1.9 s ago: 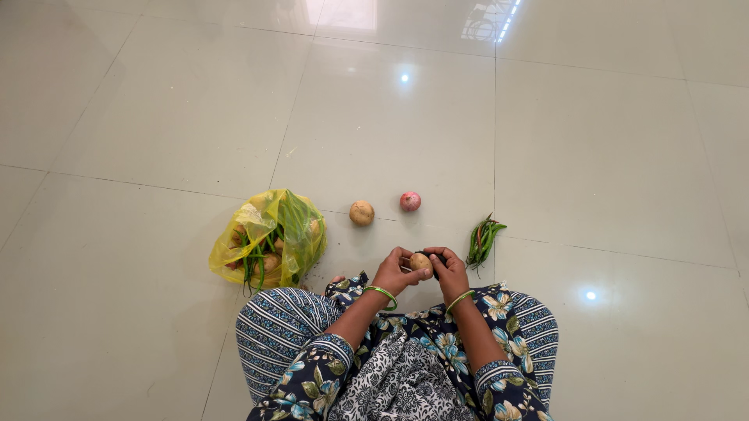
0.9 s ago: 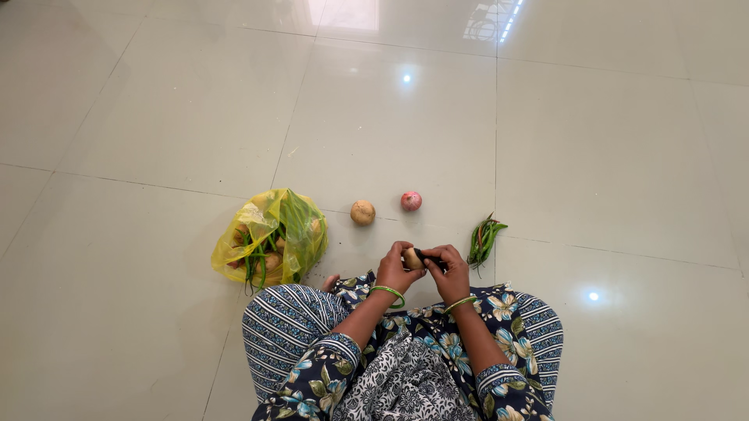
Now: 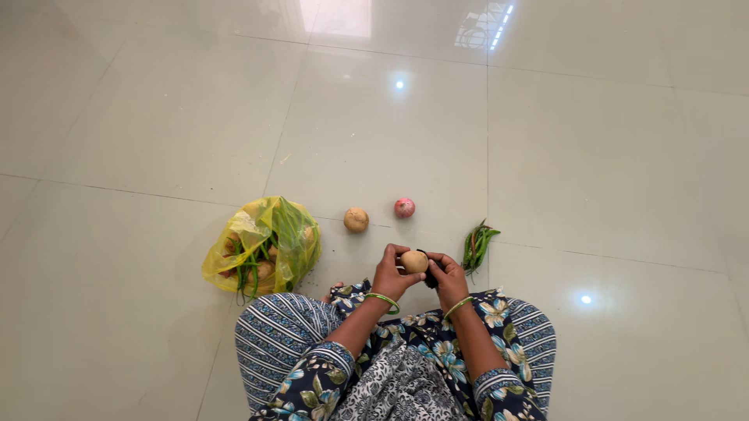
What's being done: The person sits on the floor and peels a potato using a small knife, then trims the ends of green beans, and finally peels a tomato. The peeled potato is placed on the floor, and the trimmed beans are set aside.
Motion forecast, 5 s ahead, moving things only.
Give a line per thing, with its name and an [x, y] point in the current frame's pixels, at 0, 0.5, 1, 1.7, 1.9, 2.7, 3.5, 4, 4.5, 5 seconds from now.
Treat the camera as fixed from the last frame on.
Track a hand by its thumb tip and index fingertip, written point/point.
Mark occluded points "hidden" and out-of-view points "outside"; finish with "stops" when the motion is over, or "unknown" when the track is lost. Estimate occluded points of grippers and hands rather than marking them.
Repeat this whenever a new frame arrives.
small brown potato: [414, 262] [418, 270] [421, 262] [389, 216] [375, 202] [360, 192] [358, 197] stops
small black cloth: [429, 271] [434, 270] [431, 282] [418, 281] [417, 279] [416, 277] [415, 279] [419, 277] [422, 278] [425, 281]
left hand: [423, 276]/[406, 253] [427, 285]/[414, 260] [428, 276]/[416, 252] [401, 225]/[382, 210] [386, 212]/[368, 196] [369, 200]/[351, 186] [368, 202]/[348, 194] [353, 181]/[343, 183] [296, 227]/[297, 230] [254, 235]/[259, 220]
right hand: [430, 260]/[425, 255] [432, 262]/[427, 256] [430, 264]/[424, 262] [421, 273]/[416, 270] [421, 271]/[415, 268] [421, 268]/[414, 265] [419, 269]/[413, 267] [422, 270]/[417, 265] [425, 274]/[420, 266] [427, 276]/[422, 269]

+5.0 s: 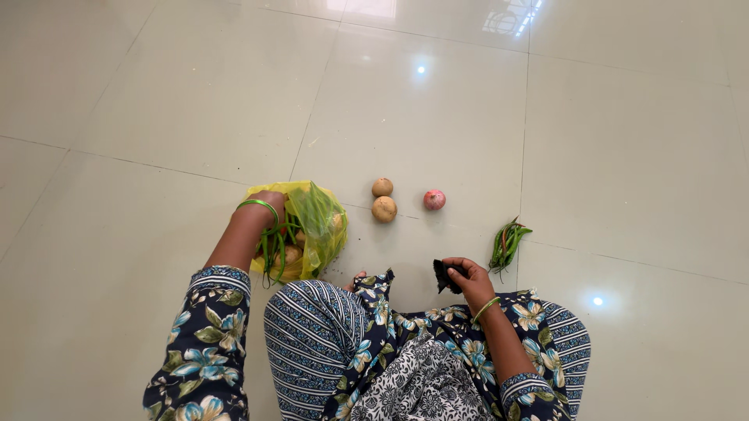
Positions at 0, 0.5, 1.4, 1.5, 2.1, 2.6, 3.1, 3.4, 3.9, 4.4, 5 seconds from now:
pair of long green chilies: hidden hidden [286, 213] [284, 217] [260, 253] [401, 212] [430, 240] [437, 244] [448, 244] stops
left hand: [275, 223]/[280, 208] [287, 226]/[293, 220] [283, 220]/[281, 220] [276, 230]/[277, 226] [243, 269]/[247, 255] [394, 233]/[399, 222] [432, 253]/[432, 246] [438, 259]/[436, 251] [442, 265]/[439, 259] [441, 272]/[439, 262] [441, 276]/[437, 275]
right hand: [449, 271]/[443, 263] [448, 272]/[443, 264] [446, 273]/[442, 266] [445, 274]/[441, 266] [444, 275]/[438, 268] [444, 274]/[440, 265] [452, 265]/[455, 261] [442, 272]/[450, 266] [446, 267]/[449, 252] [447, 265]/[450, 250] [446, 266]/[455, 249]

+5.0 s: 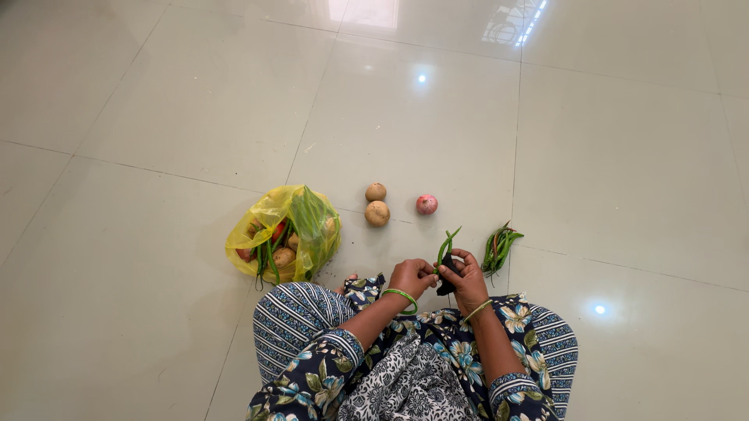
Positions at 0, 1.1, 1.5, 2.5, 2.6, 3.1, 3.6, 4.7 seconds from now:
small black cloth: [448, 275] [469, 267] [481, 265] [436, 285] [438, 287] [450, 282] [478, 263] [442, 256]
pair of long green chilies: [446, 248] [453, 266] [450, 263] [431, 275] [432, 276] [439, 272] [433, 243] [453, 241]
left hand: [436, 277]/[433, 277] [431, 284]/[429, 281] [427, 279]/[424, 277] [424, 279]/[423, 279] [424, 279]/[423, 279] [418, 270]/[419, 271] [410, 254]/[408, 251] [436, 269]/[433, 270]
right hand: [441, 267]/[450, 251] [467, 257]/[481, 247] [482, 251]/[498, 248] [432, 286]/[432, 278] [434, 284]/[435, 279] [449, 273]/[452, 270] [482, 252]/[483, 251] [442, 251]/[451, 240]

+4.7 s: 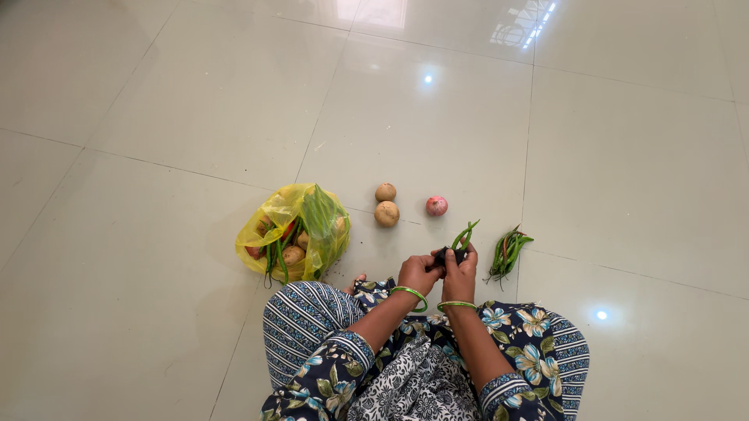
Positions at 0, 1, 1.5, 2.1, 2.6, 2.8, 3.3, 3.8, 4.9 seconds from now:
small black cloth: [449, 256] [507, 240] [487, 257] [463, 252] [495, 244] [514, 251] [476, 258] [464, 266] [553, 251]
pair of long green chilies: [461, 241] [466, 260] [451, 241] [459, 248] [469, 264] [469, 273] [449, 238] [459, 260] [440, 231]
left hand: [444, 269]/[441, 270] [444, 278]/[443, 275] [438, 263]/[436, 260] [444, 272]/[442, 272] [448, 282]/[446, 279] [446, 286]/[444, 283] [436, 262]/[434, 260] [442, 282]/[439, 278] [432, 257]/[430, 256]
right hand: [450, 251]/[459, 240] [517, 233]/[526, 228] [501, 249]/[500, 246] [453, 251]/[460, 243] [483, 240]/[488, 240] [508, 244]/[516, 243] [481, 252]/[474, 245] [462, 258]/[452, 261] [547, 245]/[559, 239]

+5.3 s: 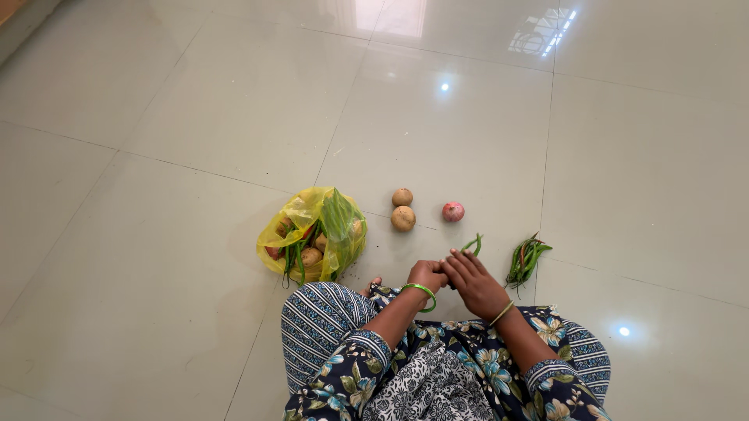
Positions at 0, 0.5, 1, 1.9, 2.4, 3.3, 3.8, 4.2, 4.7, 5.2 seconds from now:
small black cloth: [524, 266] [469, 274] [501, 258] [500, 256] [528, 256] [472, 267] [493, 263] [522, 265] [476, 268] [466, 273]
pair of long green chilies: [470, 247] [463, 272] [478, 265] [450, 232] [446, 227] [468, 256] [476, 274] [481, 280] [462, 249] [466, 257]
left hand: [449, 274]/[451, 275] [457, 278]/[456, 280] [458, 281]/[457, 281] [442, 255]/[442, 254] [439, 251]/[439, 250] [459, 285]/[457, 283] [460, 294]/[458, 291] [458, 295]/[456, 293] [449, 272]/[447, 271] [453, 283]/[448, 280]
right hand: [459, 283]/[445, 260] [473, 268]/[467, 258] [511, 257]/[504, 255] [491, 254]/[505, 244] [517, 251]/[531, 250] [464, 267]/[463, 257] [484, 260]/[491, 250] [513, 261]/[520, 258] [481, 261]/[474, 253] [462, 266]/[453, 271]

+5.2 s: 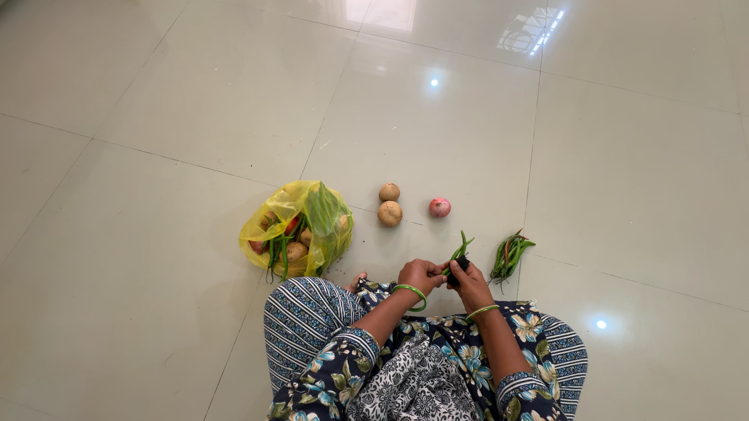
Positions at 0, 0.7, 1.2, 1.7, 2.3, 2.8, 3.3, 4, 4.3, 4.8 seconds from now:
small black cloth: [458, 269] [487, 267] [501, 268] [432, 276] [435, 279] [454, 276] [501, 257] [465, 269] [475, 264] [474, 264]
pair of long green chilies: [458, 254] [464, 269] [454, 264] hidden hidden [445, 278] [442, 237] [467, 248] [479, 246] [476, 247]
left hand: [445, 279]/[440, 276] [444, 288]/[440, 284] [436, 281]/[432, 278] [421, 275]/[424, 278] [421, 276]/[423, 279] [425, 275]/[425, 276] [424, 252]/[420, 250] [451, 278]/[436, 250] [466, 285]/[463, 235] [433, 271]/[459, 241]
right hand: [454, 262]/[445, 267] [486, 255]/[478, 260] [506, 256]/[506, 256] [433, 282]/[429, 268] [437, 281]/[435, 276] [459, 276]/[455, 272] [493, 254]/[494, 253] [458, 261]/[453, 263] [468, 260]/[468, 261] [466, 263]/[472, 263]

